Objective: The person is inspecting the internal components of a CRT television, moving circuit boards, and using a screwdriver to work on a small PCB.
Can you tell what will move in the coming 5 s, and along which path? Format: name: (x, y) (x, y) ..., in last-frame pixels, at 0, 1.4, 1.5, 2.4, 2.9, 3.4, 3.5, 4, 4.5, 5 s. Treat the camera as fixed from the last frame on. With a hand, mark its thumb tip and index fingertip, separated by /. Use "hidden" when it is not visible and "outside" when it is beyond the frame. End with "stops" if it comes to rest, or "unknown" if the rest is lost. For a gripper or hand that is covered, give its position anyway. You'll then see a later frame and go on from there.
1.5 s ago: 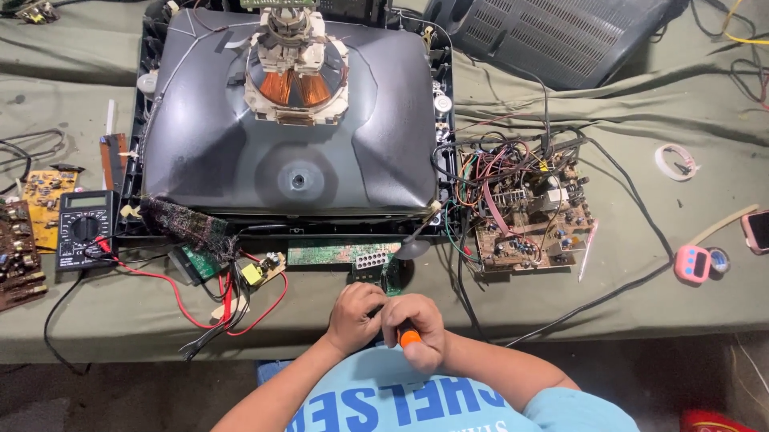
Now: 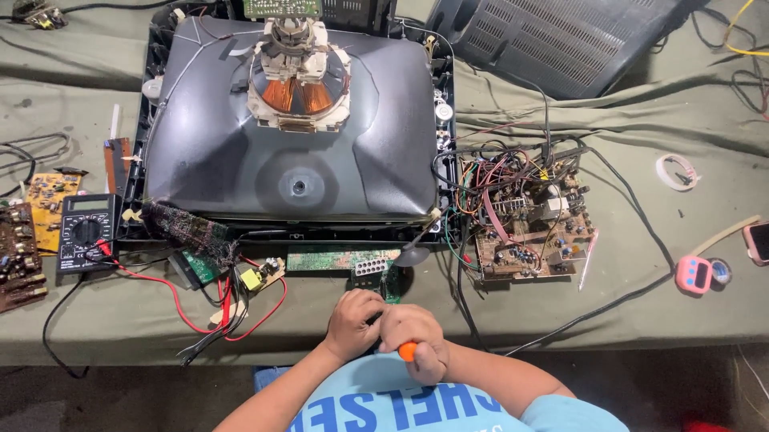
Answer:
orange and black screwdriver: (405, 344) (409, 337) (411, 332) (409, 319) (415, 326) (402, 342) (403, 342) (409, 327) stops
right hand: (418, 345)/(385, 352) (401, 346)/(392, 348) (403, 337)/(394, 340) (426, 313)/(399, 319) (425, 334)/(400, 331) (394, 360)/(379, 347) (396, 360)/(380, 347) (406, 343)/(391, 332) (412, 346)/(391, 335) (410, 340)/(395, 329)

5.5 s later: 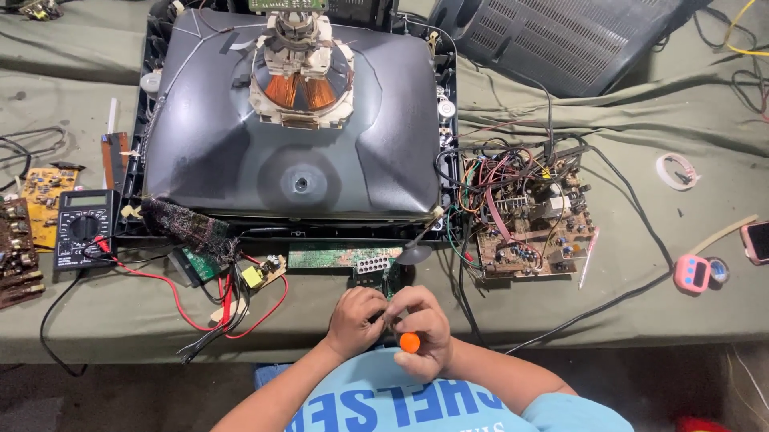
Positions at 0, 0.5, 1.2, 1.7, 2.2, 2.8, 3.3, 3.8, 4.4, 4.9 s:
orange and black screwdriver: (405, 335) (408, 331) (414, 326) (422, 321) (403, 343) (417, 336) (441, 343) (476, 347) (447, 334) (442, 317)
right hand: (399, 354)/(399, 331) (398, 347)/(389, 321) (401, 334)/(378, 330) (433, 326)/(404, 326) (401, 359)/(383, 343) (407, 366)/(392, 336) (423, 355)/(420, 340) (486, 354)/(481, 344) (439, 336)/(438, 328) (434, 316)/(433, 310)

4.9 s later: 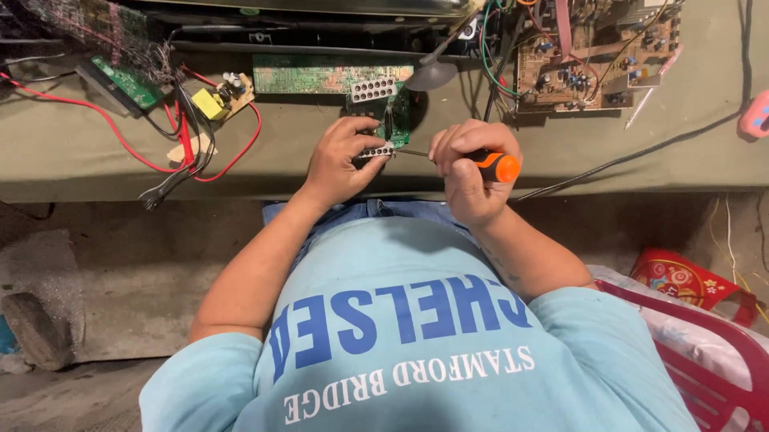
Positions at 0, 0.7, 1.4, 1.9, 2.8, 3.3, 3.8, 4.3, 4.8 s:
orange and black screwdriver: (469, 161) (453, 209) (432, 220) (451, 211) (468, 213) (457, 215) (453, 213) stops
left hand: (389, 156)/(384, 146) (387, 156)/(386, 146) (389, 152)/(387, 143) (395, 150)/(385, 143) (407, 164)/(386, 145) (393, 152)/(388, 144) stops
right hand: (458, 160)/(458, 151) (460, 253)/(435, 227) (448, 277)/(438, 242) (475, 269)/(453, 236) (504, 261)/(473, 242) (483, 268)/(460, 240) (476, 268)/(455, 237) stops

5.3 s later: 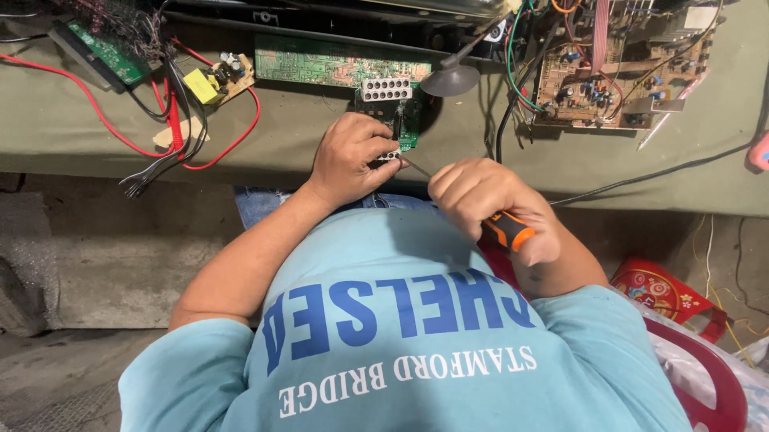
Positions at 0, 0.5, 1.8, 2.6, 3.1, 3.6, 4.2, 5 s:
orange and black screwdriver: (483, 214) (479, 200) (470, 222) (458, 207) (451, 197) (457, 204) (475, 204) (429, 224)
right hand: (503, 261)/(490, 245) (503, 224)/(431, 206) (489, 243)/(437, 215) (403, 245)/(377, 282) (425, 188)/(408, 204) (469, 210)/(420, 204) (441, 246)/(411, 249) (430, 246)/(398, 228)

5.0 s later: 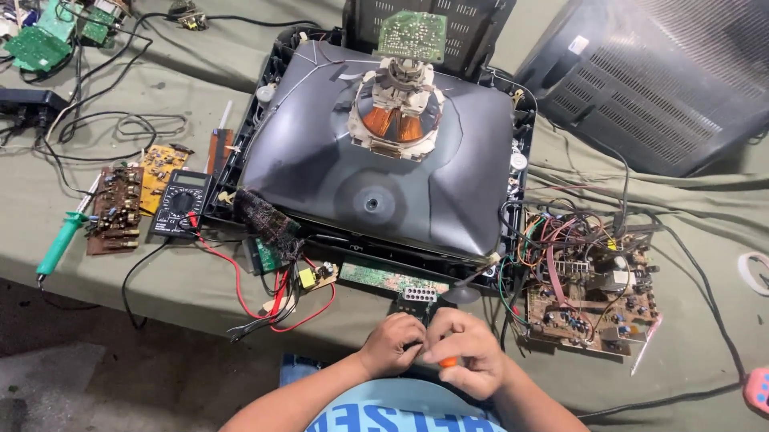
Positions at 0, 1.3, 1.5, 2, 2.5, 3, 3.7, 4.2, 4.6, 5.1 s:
orange and black screwdriver: (442, 359) (443, 377) (456, 367) (469, 350) (460, 363) (458, 355) (459, 353) (467, 358) (472, 356) (491, 337)
right hand: (442, 372)/(423, 361) (455, 417)/(425, 386) (437, 399)/(432, 381) (437, 357)/(429, 346) (462, 382)/(435, 371) (428, 370)/(428, 368) (460, 353)/(437, 354) (438, 365)/(430, 363) (456, 367)/(441, 353) (492, 324)/(469, 327)

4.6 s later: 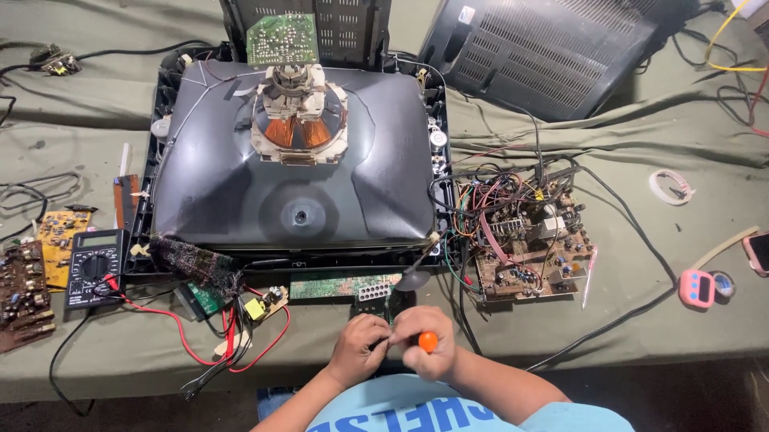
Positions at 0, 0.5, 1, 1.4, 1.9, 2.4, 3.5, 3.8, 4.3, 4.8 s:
orange and black screwdriver: (421, 340) (438, 315) (455, 306) (450, 328) (443, 333) (449, 336) (452, 334) (452, 335) (447, 335) (430, 334)
right hand: (406, 355)/(393, 345) (435, 302)/(416, 311) (475, 305)/(445, 299) (499, 349)/(447, 338) (465, 347)/(441, 357) (464, 358)/(451, 367) (471, 361)/(464, 367) (470, 361)/(463, 367) (462, 363)/(457, 369) (462, 357)/(424, 337)

